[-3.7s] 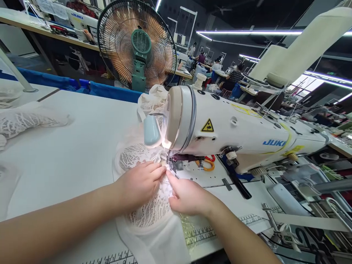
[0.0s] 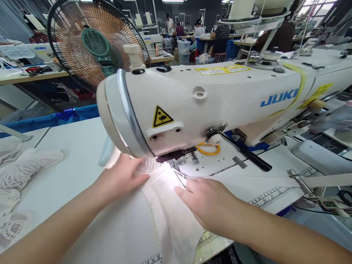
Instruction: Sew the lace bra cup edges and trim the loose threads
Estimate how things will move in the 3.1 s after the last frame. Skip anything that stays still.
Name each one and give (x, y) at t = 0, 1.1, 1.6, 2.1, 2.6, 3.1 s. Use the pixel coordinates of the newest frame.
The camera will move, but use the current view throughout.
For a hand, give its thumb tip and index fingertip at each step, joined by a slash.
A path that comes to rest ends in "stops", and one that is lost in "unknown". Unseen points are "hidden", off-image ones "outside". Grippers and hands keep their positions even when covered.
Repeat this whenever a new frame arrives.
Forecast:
white lace bra: (159, 187) (161, 186) (161, 186) (154, 173) (145, 166) (133, 157)
left hand: (147, 169)/(147, 159) (170, 197)/(168, 173) (167, 191)/(166, 168) (175, 214)/(179, 212) (172, 225)/(182, 217) (162, 198)/(174, 196)
right hand: (198, 205)/(181, 199) (191, 233)/(182, 218) (192, 230)/(184, 215) (195, 221)/(183, 212) (193, 216)/(186, 211) (183, 201)/(179, 189)

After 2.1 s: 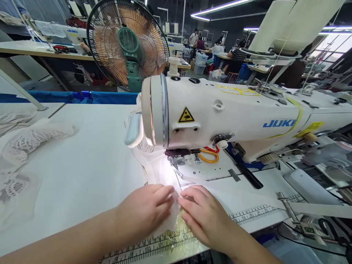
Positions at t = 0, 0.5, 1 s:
white lace bra: (157, 165) (149, 156) (140, 146)
left hand: (168, 205)/(171, 205) (164, 214)/(174, 210) (160, 188)/(169, 190)
right hand: (186, 215)/(176, 205) (184, 211)/(178, 206) (177, 197)/(174, 186)

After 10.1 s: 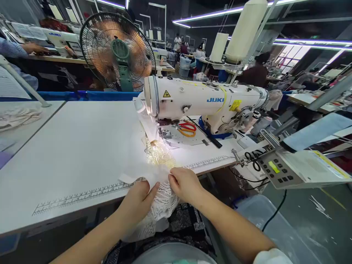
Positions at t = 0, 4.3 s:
white lace bra: (158, 202) (163, 172)
left hand: (158, 183)/(145, 200) (157, 148)/(156, 148)

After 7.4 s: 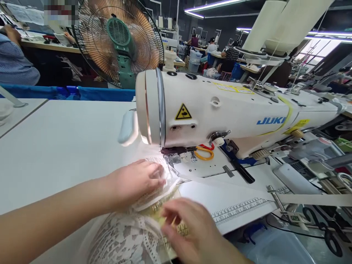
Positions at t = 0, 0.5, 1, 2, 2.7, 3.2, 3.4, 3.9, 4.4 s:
white lace bra: (136, 215) (137, 226) (135, 209) (128, 180) (126, 178) (143, 192) (144, 194) (150, 191) (146, 184)
right hand: (166, 223)/(158, 206) (179, 190)/(178, 198) (174, 188)/(173, 193) (166, 185)/(163, 172) (173, 190)/(171, 196) (154, 206)/(152, 215) (162, 208)/(162, 186) (162, 197)/(165, 176) (159, 189)/(164, 168)

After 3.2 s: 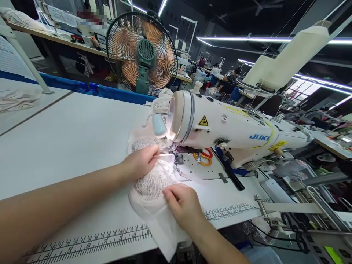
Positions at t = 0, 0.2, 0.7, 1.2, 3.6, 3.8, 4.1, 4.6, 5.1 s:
white lace bra: (154, 180) (153, 184) (157, 183) (154, 176) (161, 165) (165, 158) (157, 157) (156, 148) (151, 143)
right hand: (164, 191)/(159, 201) (168, 196)/(168, 180) (169, 187)/(170, 172) (167, 181)/(170, 165) (195, 202)/(175, 182) (197, 201)/(179, 191) (196, 205)/(178, 198) (190, 198)/(176, 192) (186, 191)/(171, 175)

